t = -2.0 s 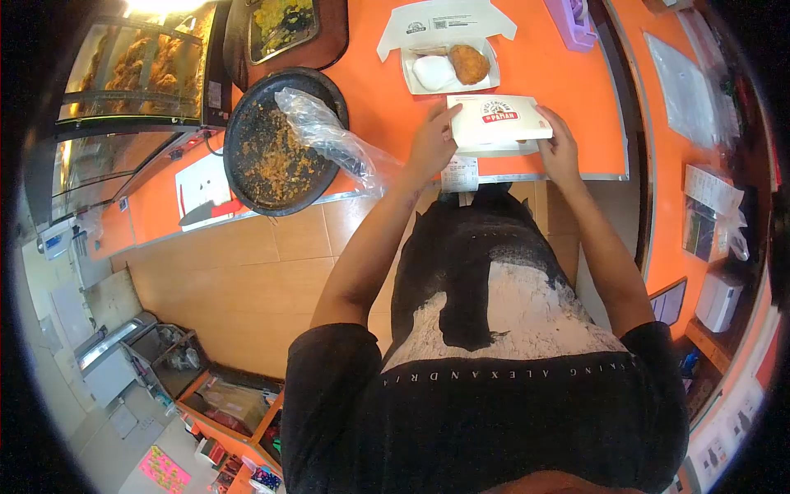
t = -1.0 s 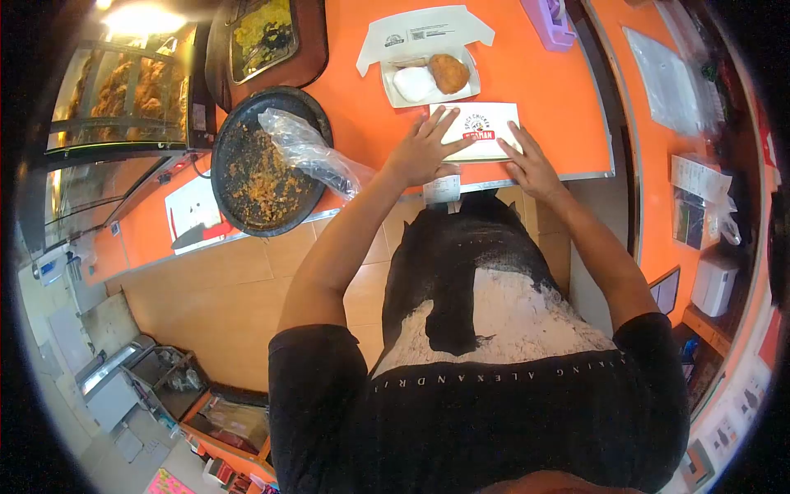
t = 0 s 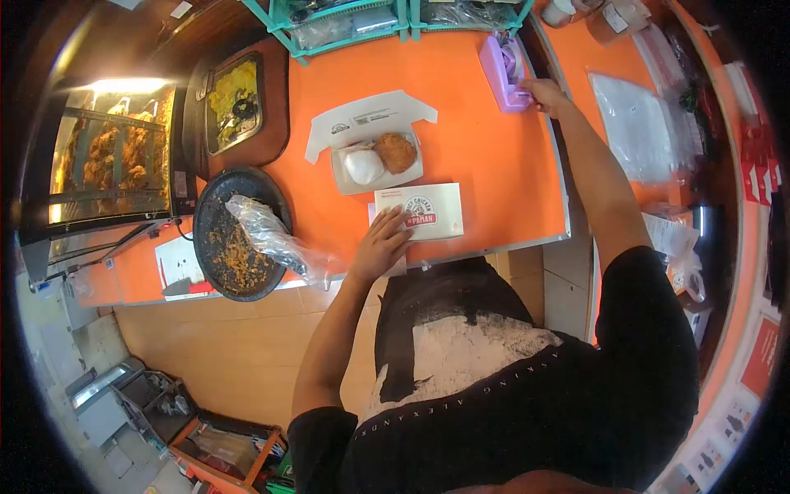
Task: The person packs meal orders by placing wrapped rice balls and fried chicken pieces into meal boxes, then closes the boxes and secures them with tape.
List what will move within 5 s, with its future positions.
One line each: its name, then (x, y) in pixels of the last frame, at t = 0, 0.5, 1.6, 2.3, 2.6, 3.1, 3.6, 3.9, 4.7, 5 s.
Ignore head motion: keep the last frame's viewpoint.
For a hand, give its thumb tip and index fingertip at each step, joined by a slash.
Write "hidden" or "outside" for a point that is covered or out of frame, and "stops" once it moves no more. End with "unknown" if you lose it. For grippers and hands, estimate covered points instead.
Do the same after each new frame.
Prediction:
white meal box with red logo: (418, 212) (418, 215) (425, 207) (426, 204) (433, 198) stops
white meal box with red logo: (375, 154) (375, 154) (375, 154) (375, 154) (375, 154) (384, 149) (413, 125) stops
left hand: (409, 244)/(409, 233) (410, 244)/(412, 232) (413, 240)/(410, 233) (411, 238)/(422, 227) (416, 234)/(429, 221) (351, 165)/(345, 160) (363, 109)/(352, 106) (381, 109)/(379, 94) (362, 87)/(360, 79) (374, 87)/(364, 85)
right hand: (517, 81)/(516, 88) (532, 80)/(527, 85) (423, 237)/(420, 245) (426, 232)/(427, 249) (466, 229)/(474, 233) (426, 154)/(435, 148) (463, 76)/(473, 60) (440, 80)/(433, 74) (437, 62)/(435, 56) (432, 67)/(431, 63)

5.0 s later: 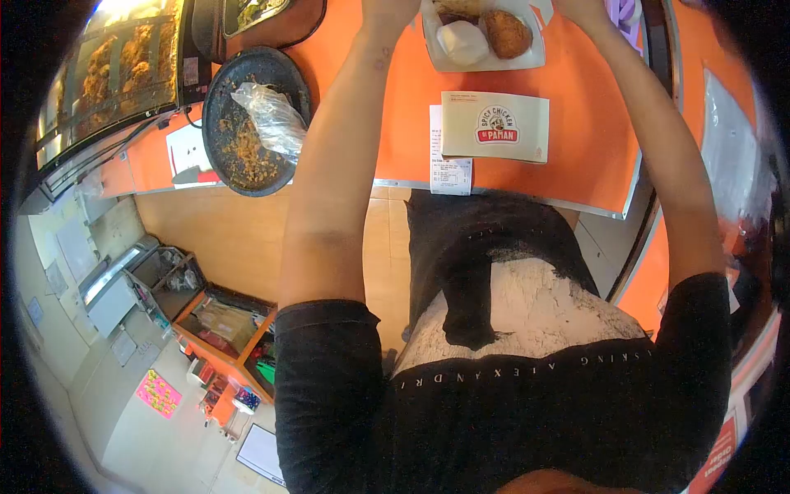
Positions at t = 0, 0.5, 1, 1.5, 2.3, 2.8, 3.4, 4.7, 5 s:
white meal box with red logo: (483, 35) (486, 38) (490, 42) (487, 42) (489, 40) (491, 40) (496, 23) (491, 20) (490, 21)
left hand: outside (413, 49)/(430, 29) (442, 51)/(431, 27) (440, 37)/(428, 20) (462, 70)/(465, 26) (462, 76)/(479, 49) (490, 57)/(490, 48) (493, 57)/(497, 45) (495, 55)/(496, 46)
right hand: outside (552, 55)/(531, 23) (541, 36)/(532, 12) (538, 42)/(530, 16) (528, 68)/(515, 35) (570, 47)/(566, 24) (634, 30)/(625, 34) (505, 65)/(500, 69) (515, 69)/(509, 67)

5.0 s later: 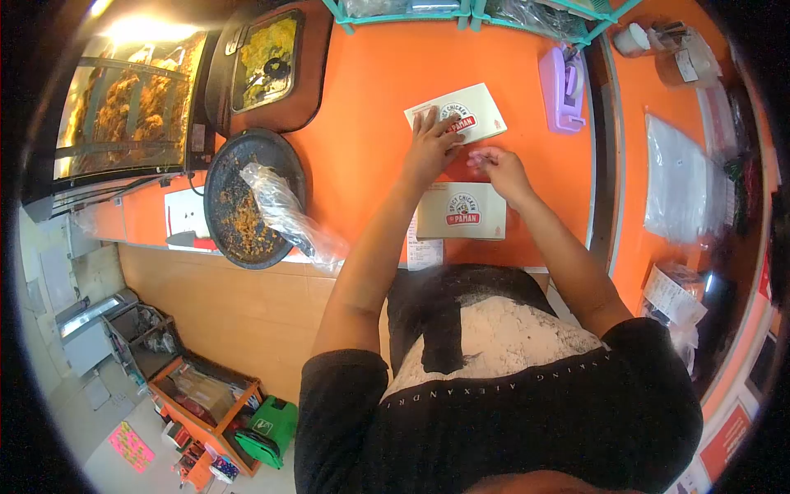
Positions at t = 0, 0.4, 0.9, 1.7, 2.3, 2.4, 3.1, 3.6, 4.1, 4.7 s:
right hand: (476, 158)/(471, 157) (474, 143)/(480, 142) (471, 145)/(485, 152) (465, 148)/(468, 154) (510, 147)/(510, 147) (546, 137)/(550, 138) (588, 104)/(582, 109) (558, 136)/(555, 139) (465, 138)/(464, 147) (468, 141)/(466, 148)

